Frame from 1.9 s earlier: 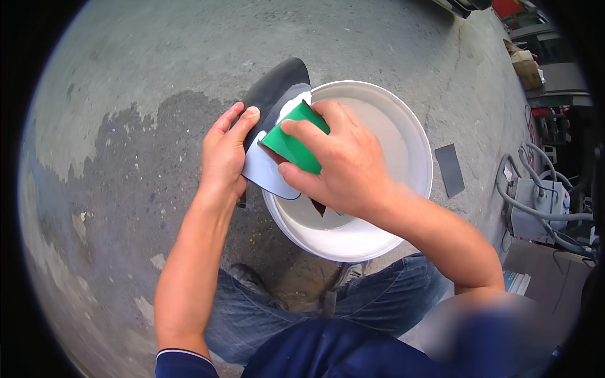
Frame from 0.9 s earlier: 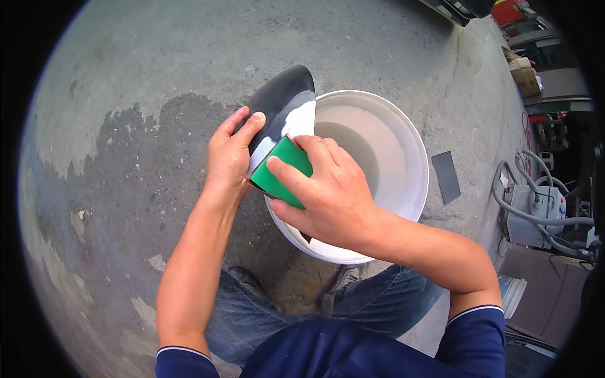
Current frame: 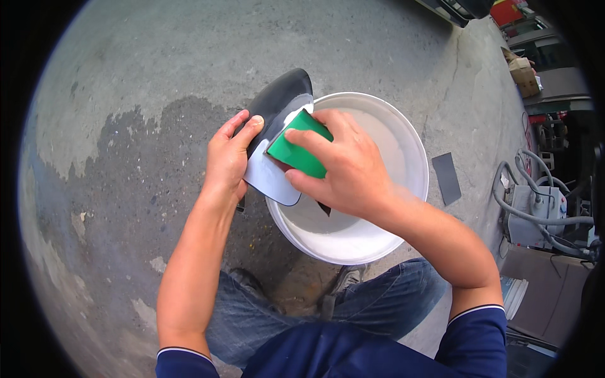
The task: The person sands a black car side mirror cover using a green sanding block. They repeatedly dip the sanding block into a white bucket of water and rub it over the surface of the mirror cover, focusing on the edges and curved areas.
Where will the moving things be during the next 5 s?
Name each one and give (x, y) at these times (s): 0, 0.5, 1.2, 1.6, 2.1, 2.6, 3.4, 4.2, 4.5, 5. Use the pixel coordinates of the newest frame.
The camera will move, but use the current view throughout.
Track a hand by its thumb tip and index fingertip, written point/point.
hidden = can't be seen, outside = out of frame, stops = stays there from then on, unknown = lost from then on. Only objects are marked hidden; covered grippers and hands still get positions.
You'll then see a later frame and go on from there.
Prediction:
green sanding block wrapped in red sandpaper: (302, 148) (295, 172) (297, 167) (311, 126) (305, 144) (299, 164) (296, 175) (286, 164) (282, 167) (337, 169)
right hand: (295, 164)/(299, 132) (293, 179)/(293, 150) (292, 191)/(293, 159) (306, 155)/(308, 122) (302, 159)/(304, 125) (298, 180)/(294, 145) (292, 188)/(288, 152) (280, 183)/(277, 147) (278, 169)/(283, 136) (329, 175)/(334, 151)

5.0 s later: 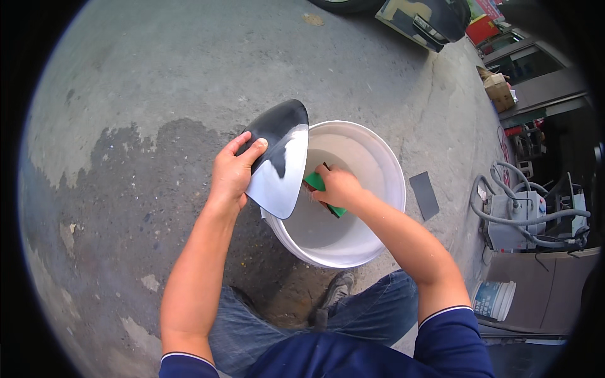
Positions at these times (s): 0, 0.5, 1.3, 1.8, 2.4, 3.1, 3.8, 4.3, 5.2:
black car side mirror cover: (279, 158) (282, 158) (296, 173) (282, 175) (258, 176) (262, 165) (260, 178) (259, 170) (260, 196)
green sanding block wrapped in red sandpaper: (322, 191) (345, 172) (371, 195) (369, 196) (283, 152) (291, 171) (284, 167) (290, 192) (276, 144)
left hand: (265, 139)/(251, 134) (270, 141)/(255, 135) (283, 164)/(268, 144) (262, 157)/(254, 140) (250, 146)/(242, 134) (255, 151)/(247, 143) (253, 147)/(246, 140) (244, 152)/(235, 146) (247, 151)/(237, 144)
right hand: (316, 196)/(319, 174) (350, 191)/(335, 162) (362, 201)/(386, 158) (364, 200)/(378, 160) (275, 176)/(274, 145) (283, 183)/(284, 155) (277, 195)/(276, 166) (282, 212)/(279, 183) (268, 175)/(272, 148)

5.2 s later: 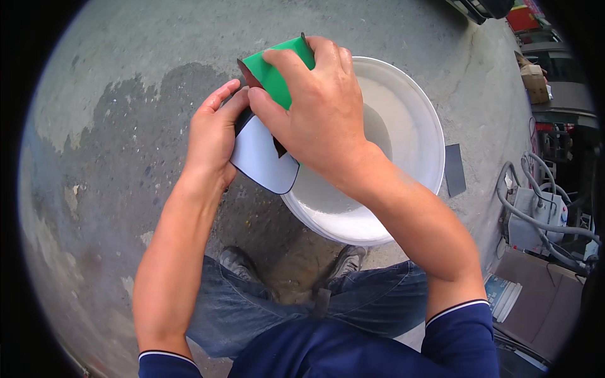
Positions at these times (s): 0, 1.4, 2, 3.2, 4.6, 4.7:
black car side mirror cover: (263, 146) (259, 154) (267, 116) (270, 115) (254, 138) (275, 119)
green sanding block wrapped in red sandpaper: (281, 78) (273, 82) (292, 159) (299, 150) (287, 109) (316, 165)
right hand: (269, 119)/(274, 82) (269, 125)/(268, 89) (281, 170)/(279, 132) (283, 164)/(283, 130) (278, 143)/(277, 104) (295, 177)/(291, 140)

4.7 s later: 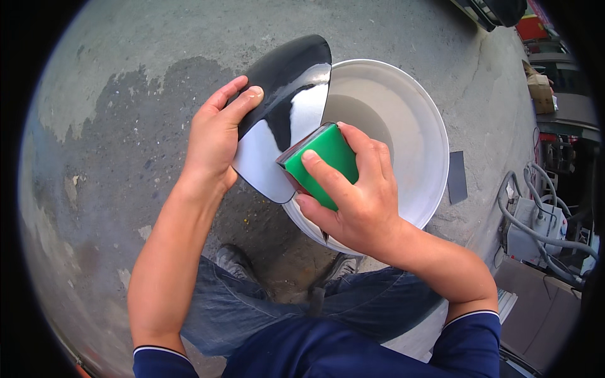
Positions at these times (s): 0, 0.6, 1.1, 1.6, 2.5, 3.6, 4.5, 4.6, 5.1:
black car side mirror cover: (282, 117) (259, 147) (276, 116) (272, 114) (275, 102) (276, 105) (270, 101) stops
green sanding block wrapped in red sandpaper: (321, 168) (283, 79) (305, 172) (319, 87) (308, 123) (309, 145) (292, 140) (288, 146) (289, 135)
left hand: (252, 89)/(246, 82) (252, 88)/(245, 80) (252, 90)/(244, 82) (253, 86)/(244, 79) (256, 85)/(247, 77) (258, 91)/(247, 75) (247, 89)/(238, 73) stops
right hand: (299, 179)/(297, 140) (270, 113)/(279, 76) (290, 173)/(287, 133) (301, 111)/(310, 76) (296, 134)/(308, 98) (302, 175)/(303, 126) (286, 175)/(285, 130) (293, 162)/(295, 117) (296, 146)/(299, 101)

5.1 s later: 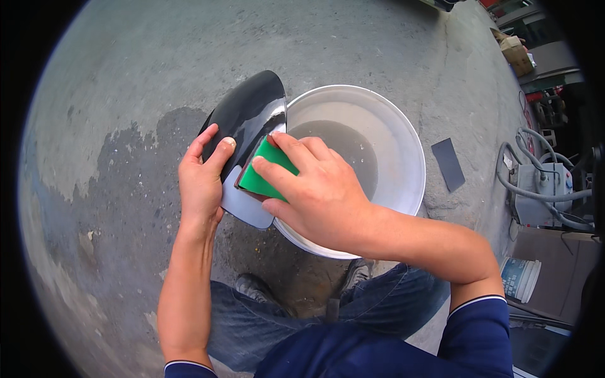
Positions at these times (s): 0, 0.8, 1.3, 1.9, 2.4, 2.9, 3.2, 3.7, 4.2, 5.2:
black car side mirror cover: (249, 144) (250, 146) (252, 149) (252, 145) (249, 144) (248, 147) (253, 143) (251, 141) (258, 145) (309, 193)
green sanding block wrapped in red sandpaper: (269, 170) (288, 151) (289, 134) (284, 153) (278, 162) (280, 163) (275, 204) (271, 196) (375, 184) (379, 170)
left hand: (228, 135)/(219, 122) (230, 135)/(218, 124) (232, 136)/(222, 124) (233, 133)/(223, 124) (232, 131)/(223, 121) (233, 134)/(222, 124) (231, 134)/(224, 124) (233, 133)/(223, 123) (230, 137)/(222, 121) (253, 208)/(224, 162)
right hand: (278, 177)/(271, 141) (287, 187)/(279, 147) (283, 173)/(279, 134) (284, 173)/(283, 136) (280, 174)/(283, 136) (281, 189)/(276, 153) (286, 208)/(273, 172) (282, 203)/(272, 167) (397, 168)/(359, 138) (382, 134)/(336, 140)

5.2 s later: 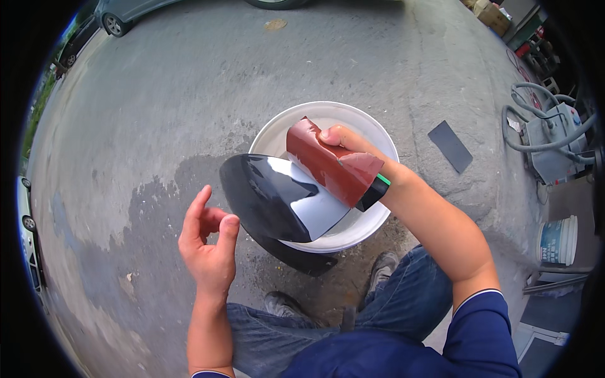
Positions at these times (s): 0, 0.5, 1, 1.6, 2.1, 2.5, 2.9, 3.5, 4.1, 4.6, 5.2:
black car side mirror cover: (281, 198) (295, 235) (295, 242) (298, 250) (282, 255) (280, 252) (273, 253) (305, 256) (289, 264) (300, 257) (272, 261)
green sanding block wrapped in red sandpaper: (336, 165) (338, 179) (328, 172) (321, 226) (285, 222) (288, 219) (281, 213) (342, 231) (293, 216) (334, 231) (285, 224)
left hand: (237, 215)/(212, 185) (266, 229)/(249, 226) (271, 234)/(257, 234) (285, 253)/(259, 247) (289, 266)/(261, 254) (293, 264)/(263, 254) (286, 259)/(259, 249) (286, 270)/(257, 255) (288, 271)/(255, 257) (284, 273)/(251, 259) (289, 277)/(255, 260)
right hand: (320, 134)/(298, 152) (321, 151)/(302, 168) (322, 180)/(323, 158) (327, 248)/(306, 213) (297, 248)/(275, 212) (303, 245)/(280, 211) (295, 239)/(280, 205) (337, 249)/(321, 217) (303, 240)/(290, 209) (331, 248)/(316, 215) (307, 255)/(288, 218)

